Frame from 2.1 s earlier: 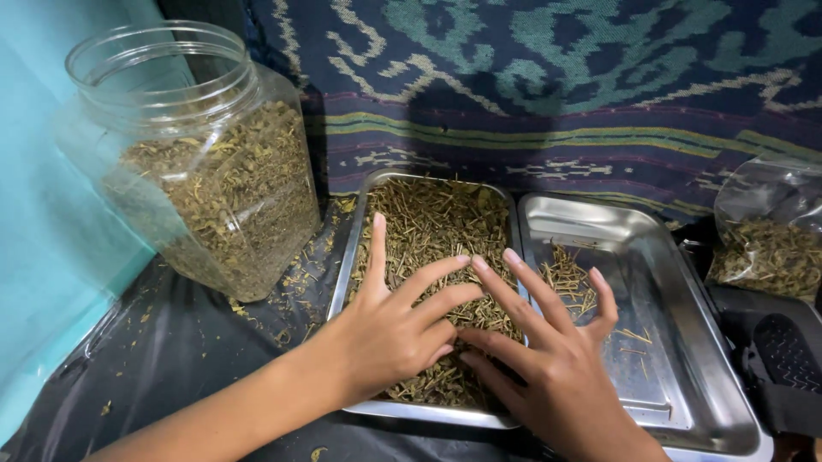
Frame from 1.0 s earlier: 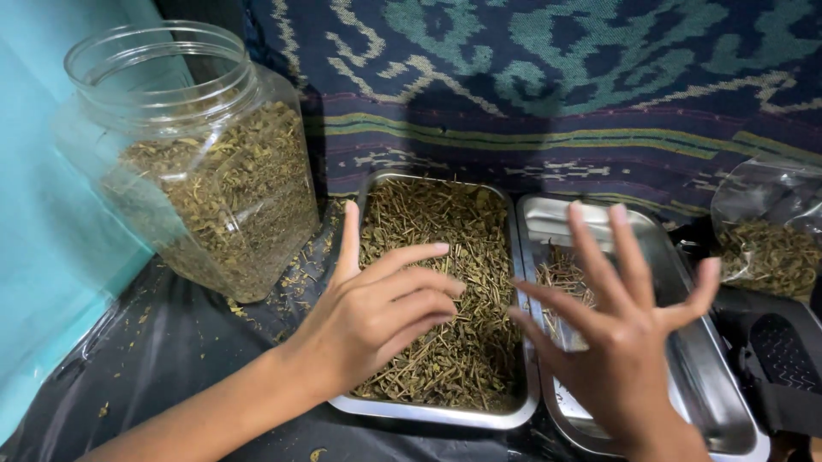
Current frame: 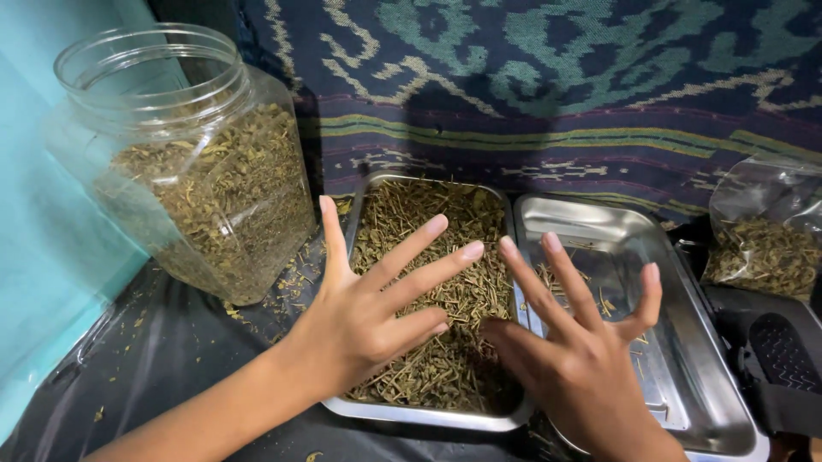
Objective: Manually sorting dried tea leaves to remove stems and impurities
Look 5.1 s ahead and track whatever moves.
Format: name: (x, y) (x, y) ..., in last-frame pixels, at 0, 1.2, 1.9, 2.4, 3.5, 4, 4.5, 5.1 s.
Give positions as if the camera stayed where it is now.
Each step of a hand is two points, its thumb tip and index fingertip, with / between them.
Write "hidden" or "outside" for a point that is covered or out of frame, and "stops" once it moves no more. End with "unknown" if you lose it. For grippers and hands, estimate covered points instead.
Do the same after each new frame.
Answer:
left hand: (455, 322)/(431, 324) (427, 344)/(417, 331) (439, 335)/(419, 329) (457, 348)/(438, 333) (107, 67)/(96, 83) (254, 130)/(245, 173) (394, 293)/(375, 276) (390, 228)/(376, 211)
right hand: (482, 333)/(492, 335) (481, 349)/(472, 331) (475, 349)/(468, 330) (464, 351)/(467, 346) (468, 346)/(465, 340) (466, 347)/(463, 338) (480, 332)/(482, 306) (489, 332)/(478, 309)

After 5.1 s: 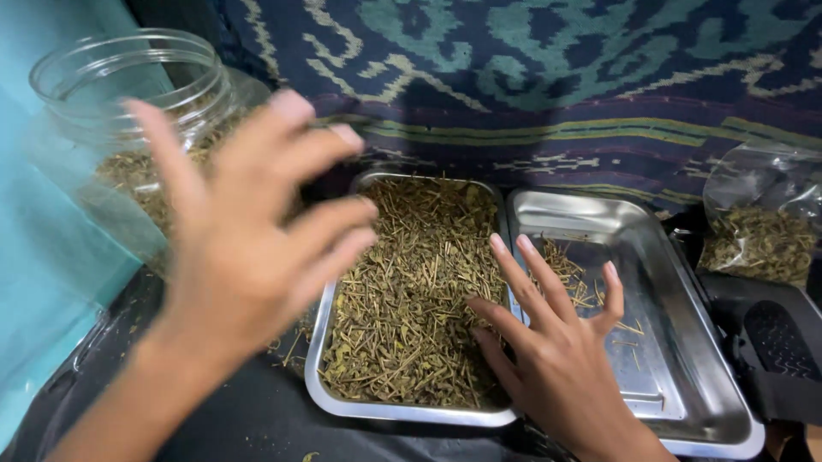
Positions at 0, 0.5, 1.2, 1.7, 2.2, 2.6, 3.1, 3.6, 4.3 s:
short dark tea stem: hidden hidden hidden hidden (471, 341) (465, 344) (568, 242) hidden hidden
left hand: (375, 230)/(359, 214) (160, 91)/(130, 49) (438, 366)/(435, 346) (435, 343)/(429, 330) (459, 357)/(444, 340) (450, 353)/(437, 350) (434, 325)/(421, 326) (444, 329)/(422, 341) (452, 333)/(438, 340)
right hand: (480, 331)/(469, 309) (476, 331)/(469, 310) (472, 338)/(462, 323) (468, 347)/(461, 339) (479, 345)/(472, 342) (481, 342)/(473, 334) (581, 258)/(592, 236) (449, 361)/(454, 346) (476, 335)/(487, 347)

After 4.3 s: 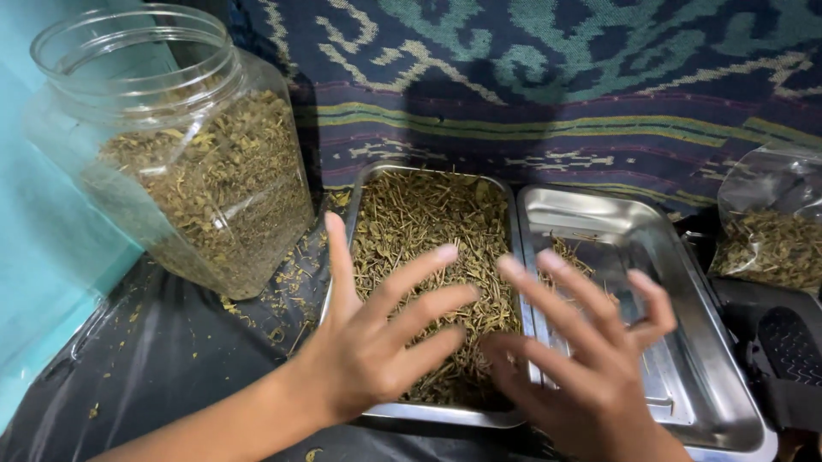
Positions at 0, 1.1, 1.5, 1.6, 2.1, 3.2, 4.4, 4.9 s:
thin tea stem: hidden hidden hidden hidden hidden hidden (458, 347) (558, 251)
left hand: (466, 328)/(451, 335) (424, 323)/(419, 314) (451, 334)/(436, 329) (448, 328)/(434, 325) (442, 325)/(431, 320) (389, 291)/(398, 308) (459, 346)/(440, 326) (420, 289)/(410, 288)
right hand: (489, 331)/(501, 344) (500, 317)/(490, 309) (474, 337)/(473, 340) (484, 328)/(481, 334) (472, 343)/(475, 321) (586, 261)/(595, 249) (467, 342)/(474, 347) (583, 266)/(597, 262)

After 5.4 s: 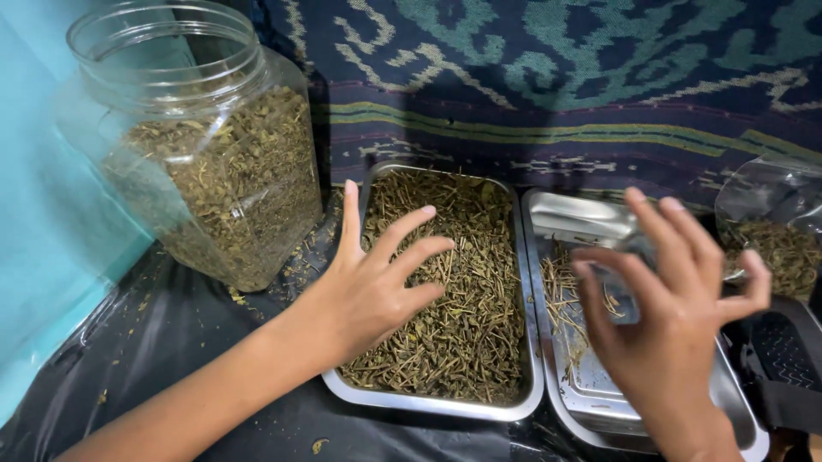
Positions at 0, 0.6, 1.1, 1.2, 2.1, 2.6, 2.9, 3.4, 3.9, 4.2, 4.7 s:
left hand: (413, 300)/(427, 294) (440, 341)/(434, 329) (450, 336)/(433, 322) (455, 342)/(438, 324) (422, 222)/(402, 238) (149, 43)/(159, 48) (232, 67)/(249, 61) (434, 269)/(440, 264) (442, 293)/(437, 287) (451, 292)/(440, 292) (475, 320)/(450, 322)
right hand: (572, 270)/(586, 259) (524, 300)/(519, 291) (476, 349)/(472, 332) (471, 348)/(469, 341) (476, 341)/(473, 325) (481, 339)/(467, 332) (481, 340)/(467, 330) (484, 339)/(472, 328) (483, 339)/(468, 328) (491, 329)/(486, 312) (492, 332)/(490, 329)

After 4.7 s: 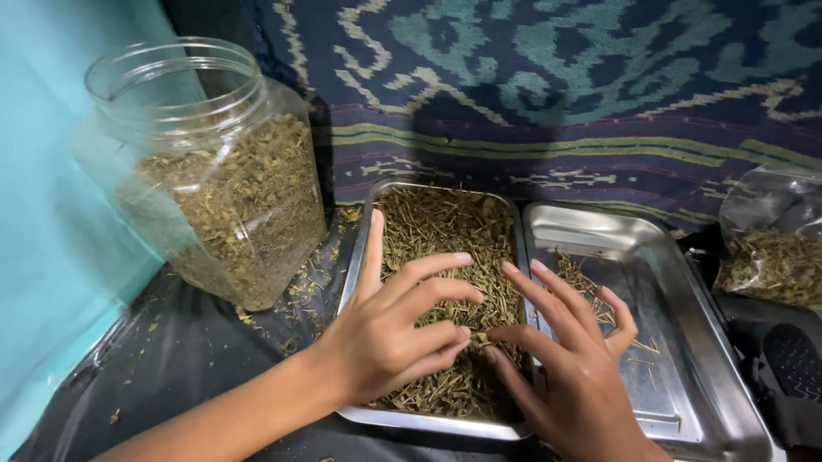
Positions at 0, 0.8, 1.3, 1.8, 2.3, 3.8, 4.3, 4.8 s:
yellow-green tea leaf: (479, 338) (478, 339) (464, 315) (254, 86) hidden hidden hidden hidden
pale bent tea stem: hidden hidden hidden hidden hidden (475, 361) (608, 259) hidden
left hand: (471, 338)/(447, 340) (466, 334)/(441, 338) (451, 315)/(430, 320) (214, 96)/(209, 110) (188, 42)/(187, 70) (474, 367)/(464, 359) (421, 336)/(458, 337) (448, 341)/(441, 336)
right hand: (491, 348)/(489, 346) (496, 347)/(494, 344) (495, 344)/(490, 340) (494, 350)/(486, 344) (496, 349)/(486, 342) (477, 366)/(477, 358) (619, 277)/(620, 255) (552, 314)/(547, 282)

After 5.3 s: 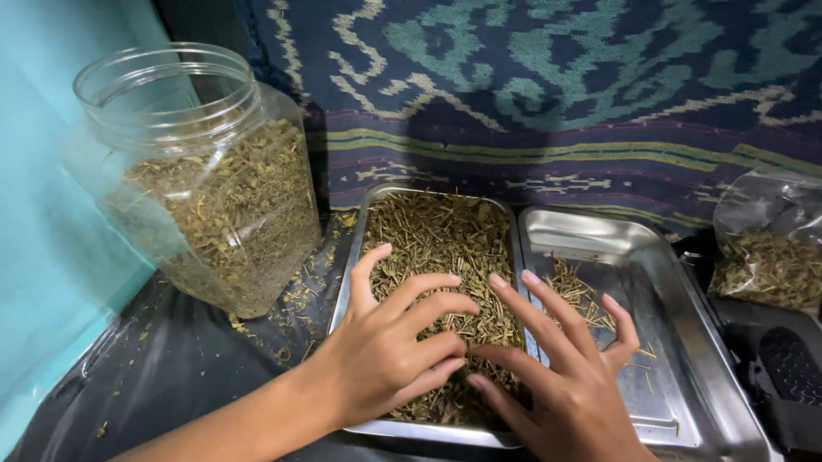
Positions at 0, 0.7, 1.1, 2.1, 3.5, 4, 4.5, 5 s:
left hand: (463, 357)/(451, 351) (447, 343)/(447, 345) (420, 376)/(399, 375) (433, 364)/(426, 349) (383, 334)/(420, 346) (427, 341)/(426, 332) (442, 366)/(460, 359) (463, 363)/(459, 336)
right hand: (473, 368)/(476, 356) (576, 309)/(578, 294) (620, 283)/(618, 258) (490, 358)/(484, 338) (523, 325)/(517, 307) (485, 353)/(480, 345) (479, 357)/(482, 357) (482, 359)/(483, 357)

